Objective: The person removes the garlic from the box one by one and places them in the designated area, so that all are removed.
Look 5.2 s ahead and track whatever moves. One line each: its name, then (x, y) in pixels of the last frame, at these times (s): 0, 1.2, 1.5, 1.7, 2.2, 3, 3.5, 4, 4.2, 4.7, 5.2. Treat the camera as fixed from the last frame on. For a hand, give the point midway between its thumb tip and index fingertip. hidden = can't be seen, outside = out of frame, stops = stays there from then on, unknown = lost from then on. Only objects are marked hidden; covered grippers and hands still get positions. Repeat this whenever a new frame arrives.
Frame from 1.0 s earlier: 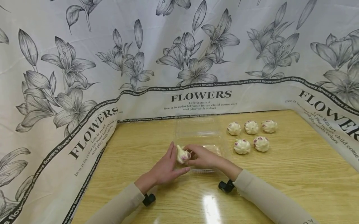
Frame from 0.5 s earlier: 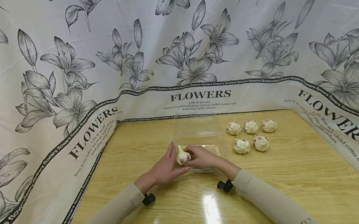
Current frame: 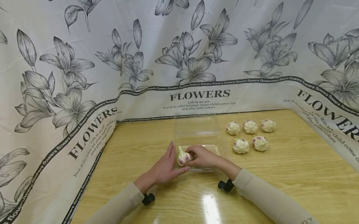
white and purple garlic bulb: (184, 157) (192, 153) (201, 150) (208, 148) (227, 142) (266, 135) (279, 136) (281, 141) stops
right hand: (190, 161) (197, 158) (206, 153) (212, 152) (231, 144) (270, 135) (285, 137) (286, 143) (285, 142) (285, 138) (287, 138)

